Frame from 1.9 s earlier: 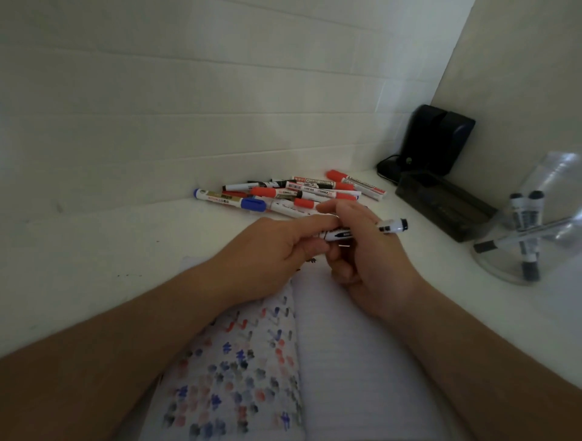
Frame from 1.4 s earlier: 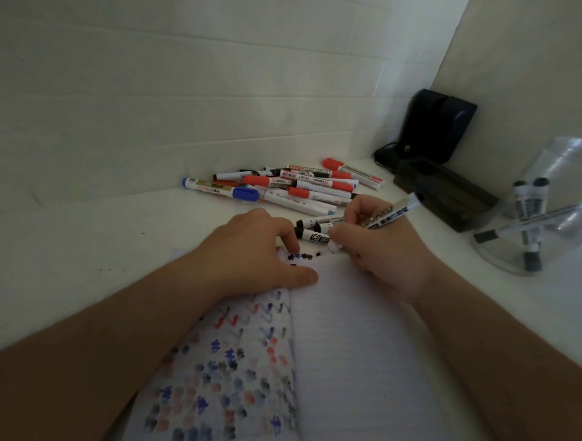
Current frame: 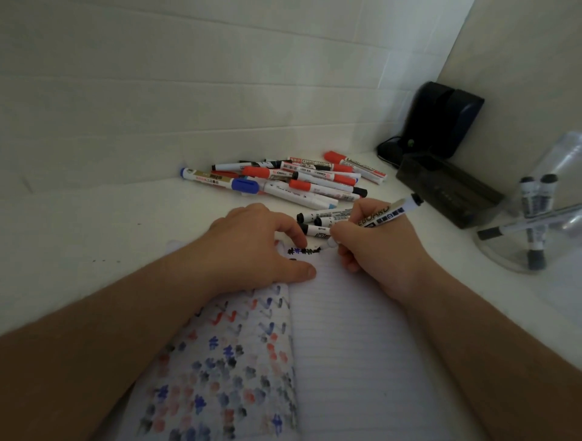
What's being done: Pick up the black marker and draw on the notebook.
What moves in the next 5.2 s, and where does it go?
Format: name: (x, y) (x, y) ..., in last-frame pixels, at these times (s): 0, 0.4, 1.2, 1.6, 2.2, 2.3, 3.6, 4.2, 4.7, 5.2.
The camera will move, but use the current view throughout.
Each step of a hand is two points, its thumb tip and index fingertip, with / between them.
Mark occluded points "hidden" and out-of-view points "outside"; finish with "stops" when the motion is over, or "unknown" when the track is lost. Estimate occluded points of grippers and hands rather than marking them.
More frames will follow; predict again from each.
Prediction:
black whiteboard marker: (375, 221) (373, 219) (355, 208) (339, 210) (318, 207) (323, 202) (539, 209) stops
black whiteboard marker: (321, 231) (321, 231) (321, 231) (321, 231) (321, 231) (321, 231) (343, 233) (353, 208) (368, 211) (386, 204)
left hand: (321, 270)/(307, 245) (323, 270)/(308, 245) (287, 216)/(300, 206) (292, 217)/(306, 201) (290, 182)/(285, 205) (302, 174)/(294, 198) (326, 227)/(334, 218) (320, 199)/(321, 198) (346, 215)/(358, 208) (333, 242)/(324, 211)
right hand: (333, 233)/(350, 235) (333, 230)/(349, 234) (388, 200)/(351, 204) (371, 203)/(358, 199) (339, 200)/(339, 206) (345, 193)/(347, 201) outside (337, 203)/(349, 177) (355, 187)/(330, 191) (369, 189)/(359, 195)

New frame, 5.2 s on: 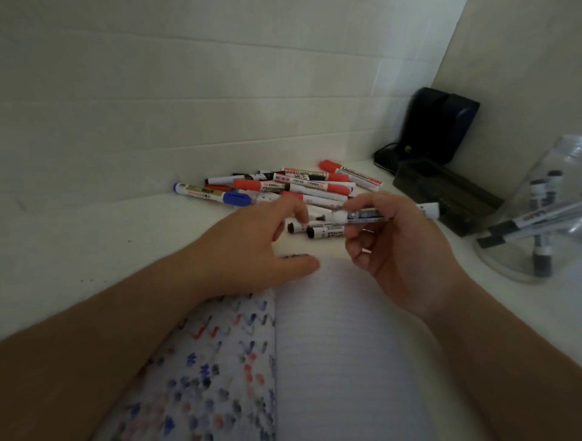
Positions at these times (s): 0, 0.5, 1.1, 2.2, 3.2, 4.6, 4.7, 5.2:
black whiteboard marker: (375, 216) (369, 232) (369, 233) (374, 229) (344, 226) (507, 176) outside (539, 216)
left hand: (321, 256)/(313, 224) (318, 282)/(303, 255) (319, 282)/(304, 257) (315, 271)/(309, 213) (300, 240)/(304, 226) (415, 218)/(445, 211) (503, 222)/(528, 210) (354, 223)/(364, 223)
right hand: (356, 201)/(345, 208) (327, 243)/(340, 247) (333, 244)/(343, 247) (331, 237)/(347, 242) (361, 217)/(340, 221) outside outside outside

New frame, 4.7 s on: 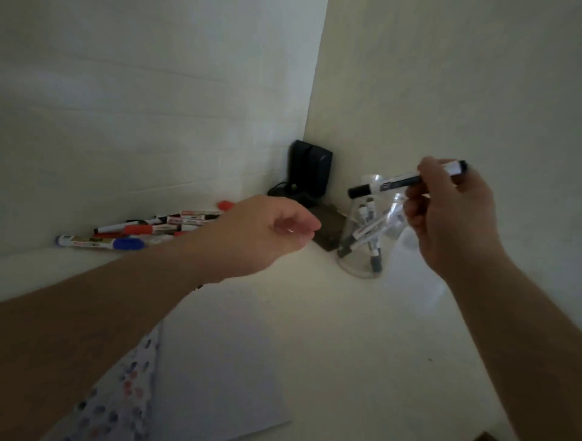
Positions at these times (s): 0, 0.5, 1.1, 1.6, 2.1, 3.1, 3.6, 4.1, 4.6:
black whiteboard marker: (406, 180) (363, 228) stops
black whiteboard marker: (249, 257) (249, 257) (237, 243) (248, 260) (259, 278) (284, 267) stops
left hand: (311, 236)/(322, 226) (236, 251)/(246, 250) (227, 239)/(225, 234) (202, 270)/(213, 255) (209, 265)/(221, 253) (206, 312)/(198, 284) stops
right hand: (424, 160)/(423, 171) (377, 191)/(383, 175) (221, 246)/(220, 242) (210, 253)/(220, 258) (214, 251)/(221, 261) (220, 273)/(228, 275) (216, 275)/(227, 277) (217, 276)/(228, 279) (221, 277)/(232, 278)

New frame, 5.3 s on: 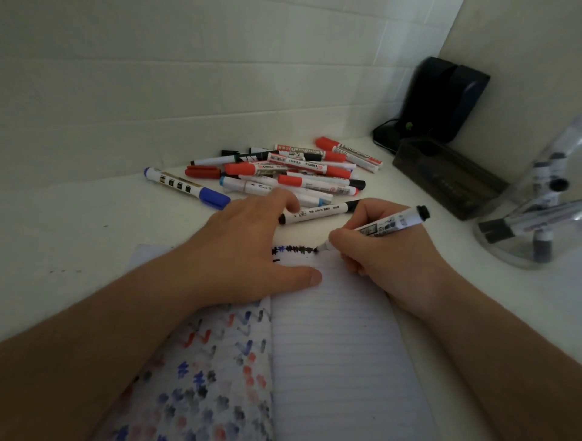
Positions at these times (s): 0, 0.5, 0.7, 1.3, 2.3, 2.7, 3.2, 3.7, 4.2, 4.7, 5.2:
black whiteboard marker: (376, 229) (371, 211) (352, 212) (566, 251) outside hidden hidden hidden hidden hidden hidden
black whiteboard marker: (320, 212) (320, 212) (320, 212) (320, 212) (320, 212) (320, 212) (310, 213) (353, 157) (365, 207) (385, 210) (373, 218)
left hand: (322, 271)/(307, 215) (299, 221)/(305, 206) (301, 220)/(311, 208) (468, 178)/(489, 226) outside outside (249, 219)/(268, 222) (278, 204)/(279, 197) (324, 228)/(326, 222) (313, 273)/(298, 239) (314, 274)/(299, 242)
right hand: (333, 234)/(347, 238) (399, 206)/(352, 206) (381, 210)/(352, 208) outside/(565, 247) outside outside (332, 213)/(321, 202) (354, 167)/(345, 166) (322, 197)/(332, 201) (342, 225)/(356, 225) (331, 233)/(341, 234)

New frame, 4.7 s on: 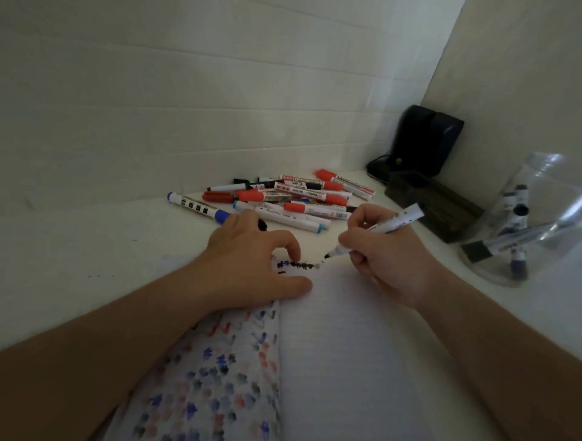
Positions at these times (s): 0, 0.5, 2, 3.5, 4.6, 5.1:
black whiteboard marker: (376, 231) (365, 237) (379, 231) outside hidden hidden
left hand: (314, 283)/(301, 254) (315, 283)/(301, 257) (279, 227)/(282, 211) outside outside (224, 220)/(234, 210)
right hand: (338, 242)/(350, 241) (329, 249)/(338, 251) (336, 235)/(348, 229) outside outside (313, 239)/(307, 230)

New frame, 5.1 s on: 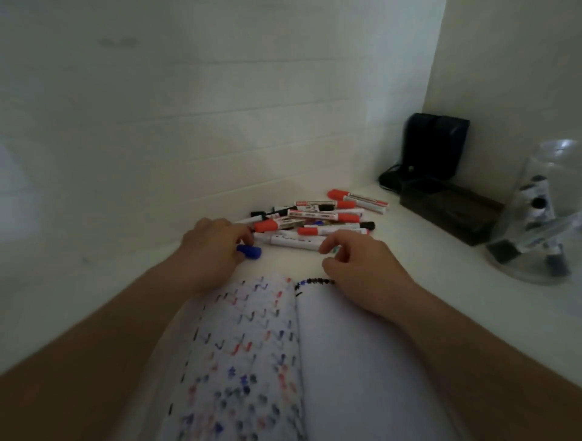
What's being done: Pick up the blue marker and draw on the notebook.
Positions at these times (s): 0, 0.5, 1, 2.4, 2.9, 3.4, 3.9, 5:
blue whiteboard marker: (235, 247) (306, 217) (362, 248) (371, 254) (375, 252) (375, 253) (365, 242) (329, 246)
left hand: (243, 253)/(251, 242) (273, 206)/(266, 212) (336, 262)/(355, 248) (335, 312)/(322, 280) (333, 312)/(321, 279) (334, 311)/(322, 279) (302, 264)/(305, 246) (298, 248)/(310, 236)
right hand: (325, 261)/(318, 252) (315, 249)/(315, 224) (325, 228)/(332, 246) (337, 268)/(353, 268) (342, 267)/(354, 266) (340, 265)/(355, 266) (362, 238)/(350, 239) (351, 234)/(341, 246)

